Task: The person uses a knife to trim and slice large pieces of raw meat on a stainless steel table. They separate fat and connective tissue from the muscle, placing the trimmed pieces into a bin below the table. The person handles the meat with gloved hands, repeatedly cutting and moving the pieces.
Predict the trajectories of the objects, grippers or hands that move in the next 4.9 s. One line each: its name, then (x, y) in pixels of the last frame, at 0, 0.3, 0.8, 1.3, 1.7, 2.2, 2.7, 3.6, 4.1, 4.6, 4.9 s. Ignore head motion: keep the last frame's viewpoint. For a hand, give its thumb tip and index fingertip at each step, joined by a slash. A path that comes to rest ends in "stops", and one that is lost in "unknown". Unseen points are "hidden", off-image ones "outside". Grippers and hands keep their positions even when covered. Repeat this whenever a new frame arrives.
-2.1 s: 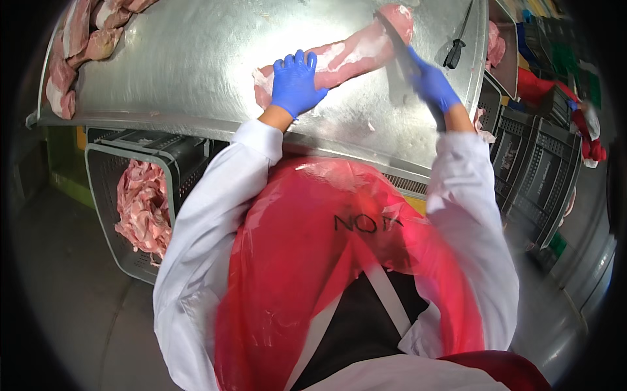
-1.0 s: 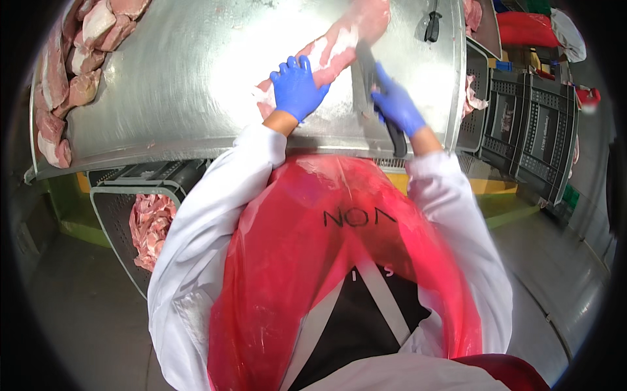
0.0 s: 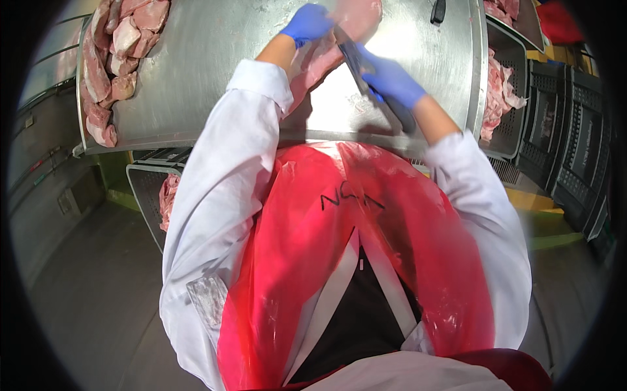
large black-handled knife: (368, 80) (364, 98) (340, 80) (335, 83) (333, 108) (324, 79) (380, 134) (358, 70) (342, 48) (335, 89) (334, 98)
long pork loin with fat patches: (328, 47) (320, 57) (305, 70) (308, 69) (316, 71) (310, 61) (313, 59) (313, 59) (314, 48) (319, 46) (314, 52)
small fat trimming: hidden hidden hidden hidden hidden hidden (254, 75) (150, 139) hidden hidden hidden
left hand: (333, 21)/(327, 25) (329, 17)/(327, 20) (324, 1)/(324, 5) (284, 89)/(275, 75) (285, 92)/(280, 78) (284, 83)/(280, 71) (247, 79)/(246, 81) (146, 134)/(152, 130) (301, 59)/(282, 48) (291, 49)/(283, 56) (285, 46)/(280, 52)
right hand: (363, 76)/(358, 48) (357, 83)/(354, 54) (332, 68)/(335, 45) (328, 77)/(338, 52) (326, 110)/(338, 83) (317, 75)/(327, 47) (382, 154)/(389, 117) (357, 79)/(362, 51) (343, 56)/(347, 28) (333, 89)/(325, 65) (330, 99)/(321, 75)

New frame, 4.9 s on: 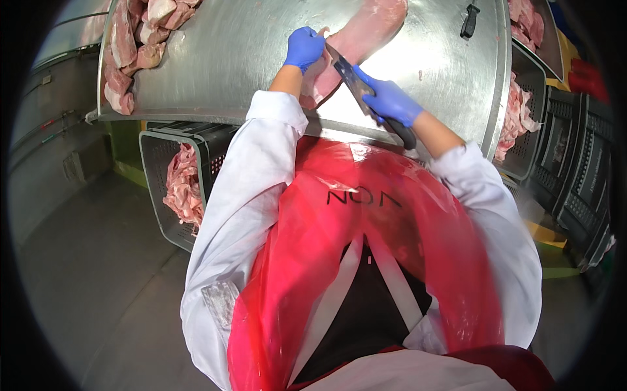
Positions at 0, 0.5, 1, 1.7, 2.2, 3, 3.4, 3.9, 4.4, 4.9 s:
large black-handled knife: (364, 92) (343, 87) (356, 131) (327, 114) (307, 79) (263, 116) (419, 81) (426, 62) (381, 16) (366, 54)
long pork loin with fat patches: (351, 47) (348, 45) (341, 54) (338, 55) (314, 46) (312, 47) (312, 47) (370, 56) (381, 40) (381, 40)
strip of fat trimming: (320, 41) (316, 46) (262, 70) hidden hidden hidden hidden hidden hidden hidden
long thin meat strip: hidden hidden hidden hidden hidden (186, 115) (188, 168) hidden hidden hidden
left hand: (324, 36)/(318, 41) (315, 31)/(314, 33) (237, 60)/(241, 61) (309, 76)/(302, 67) (321, 56)/(319, 47) (180, 134)/(170, 127) (195, 173)/(185, 163) (364, 122)/(351, 110) (334, 55)/(325, 35) (278, 41)/(265, 31)
right hand: (362, 92)/(355, 68) (340, 80)/(334, 59) (365, 137)/(351, 113) (326, 108)/(324, 79) (309, 110)/(315, 89) (261, 123)/(260, 90) (412, 92)/(429, 68) (419, 74)/(437, 52) (381, 19)/outside (367, 62)/(363, 37)

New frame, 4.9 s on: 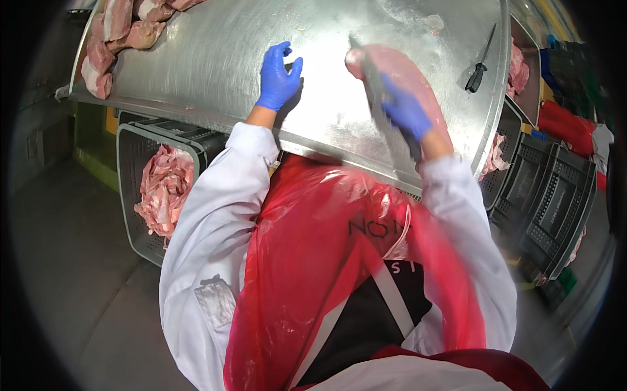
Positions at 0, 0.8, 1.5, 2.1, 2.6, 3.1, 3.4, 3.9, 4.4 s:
large black-handled knife: (384, 93) (377, 139) (433, 115) (442, 95) (400, 143) (437, 189) (478, 190) (465, 200) (462, 152)
long pork loin with fat patches: (409, 86) (405, 109) (400, 107) (417, 98) (441, 113) (441, 113) (446, 117) (435, 113) (571, 87)
trimmed half pork loin: hidden hidden hidden hidden (382, 91) (402, 60) hidden hidden hidden
left hand: (301, 59)/(290, 45) (329, 109)/(329, 106) (164, 184)/(136, 166) (386, 99)/(384, 85) (389, 85)/(381, 68) (419, 37)/(414, 18) (463, 102)/(462, 64) (446, 111)/(436, 101) (470, 40)/(465, 10)
right hand: (384, 101)/(383, 75) (383, 139)/(368, 117) (425, 124)/(429, 114) (435, 96)/(448, 82) (402, 160)/(413, 131) (428, 209)/(447, 189) (467, 205)/(487, 189) (453, 214)/(474, 204) (456, 168)/(472, 149)

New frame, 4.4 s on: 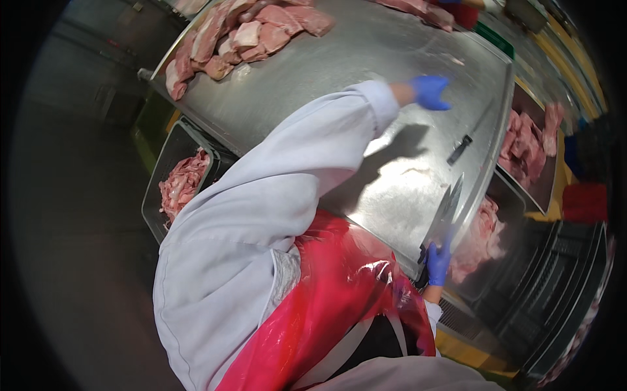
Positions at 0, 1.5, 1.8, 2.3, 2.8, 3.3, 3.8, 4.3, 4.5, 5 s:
large black-handled knife: (443, 227) (407, 177) (401, 171) (398, 162) (393, 155) (406, 132) (384, 154) (372, 205) (401, 168) (342, 168)
thick pork loin with fat cap: (211, 31) (221, 42) (221, 45) (221, 46) (270, 83) (367, 120) (370, 129) (362, 138) (363, 138) (353, 132)
left hand: (447, 108)/(447, 81) (218, 52)/(214, 55) (213, 57)/(217, 58) (230, 70)/(227, 75) (306, 115)/(300, 108) (342, 147)/(345, 127) (333, 144)/(332, 132) (330, 114)/(324, 104) (352, 130)/(343, 125) (331, 120)/(325, 125)
right hand: (434, 243)/(453, 224) (397, 187)/(415, 177) (393, 177)/(413, 164) (392, 171)/(410, 156) (386, 165)/(392, 156) (399, 141)/(418, 121) (380, 164)/(392, 141) (372, 227)/(382, 193) (392, 185)/(409, 157) (337, 167)/(344, 146)

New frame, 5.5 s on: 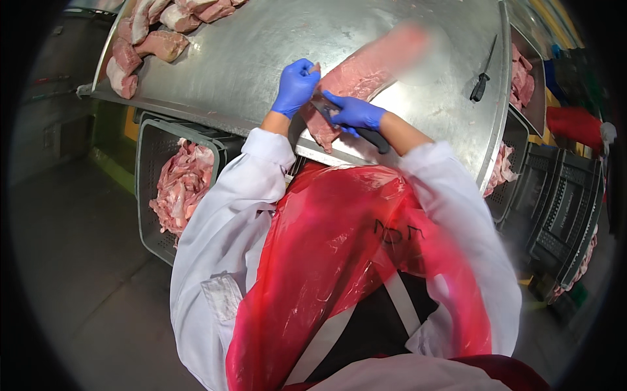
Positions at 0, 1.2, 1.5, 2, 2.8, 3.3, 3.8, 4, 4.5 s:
large black-handled knife: (338, 119) (454, 171) (463, 188) (452, 162) (423, 194) (442, 100) (493, 150) (487, 99) (456, 111)
black-handled honing steel: (485, 73) (485, 73) (485, 73) (442, 91) (407, 143) (420, 132) (439, 95) (455, 136) (465, 158)
thick pork loin with fat cap: (361, 78) (353, 61) stops
left hand: (317, 68)/(315, 76) (430, 92)/(430, 59) (472, 92)/(467, 64) (421, 109)/(416, 116) (388, 162)/(381, 163) (382, 144)/(378, 159) (343, 123)/(342, 119) (356, 132)/(351, 124) (376, 137)/(372, 128)
right hand: (338, 121)/(326, 94) (448, 174)/(467, 163) (451, 197)/(470, 191) (445, 175)/(464, 160) (432, 207)/(435, 181) (428, 116)/(445, 95) (486, 157)/(493, 146) (482, 120)/(475, 115) (454, 133)/(446, 137)

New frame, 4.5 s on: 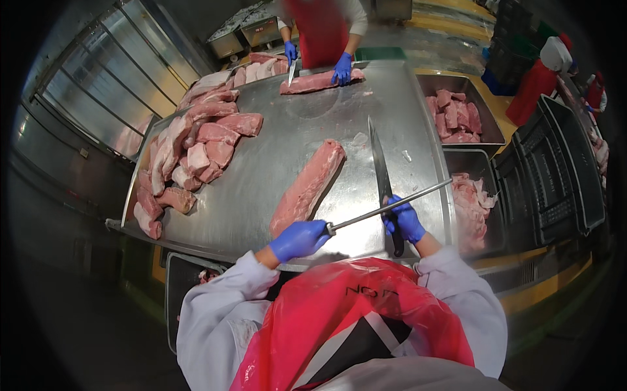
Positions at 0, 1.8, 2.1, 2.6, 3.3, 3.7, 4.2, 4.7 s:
large black-handled knife: (385, 188) (450, 238) (445, 218) (410, 222) (377, 158) (372, 165) (363, 180) (357, 222)
black-handled honing steel: (367, 216) (413, 149) stops
thick pork loin with fat cap: (309, 191) (317, 207) (328, 198) (315, 183) (337, 189) stops
left hand: (325, 235)/(322, 230) (304, 206)/(297, 200) (329, 214)/(335, 180) (324, 177)/(314, 167) (349, 184)/(328, 157) (345, 189)/(330, 159) (346, 184)/(328, 156) (347, 180)/(329, 154)
right hand: (392, 205)/(388, 211) (445, 252)/(443, 253) (438, 232)/(438, 231) (406, 230)/(405, 231) (373, 159)/(381, 148) (368, 161)/(374, 148) (359, 177)/(365, 160) (356, 225)/(362, 206)

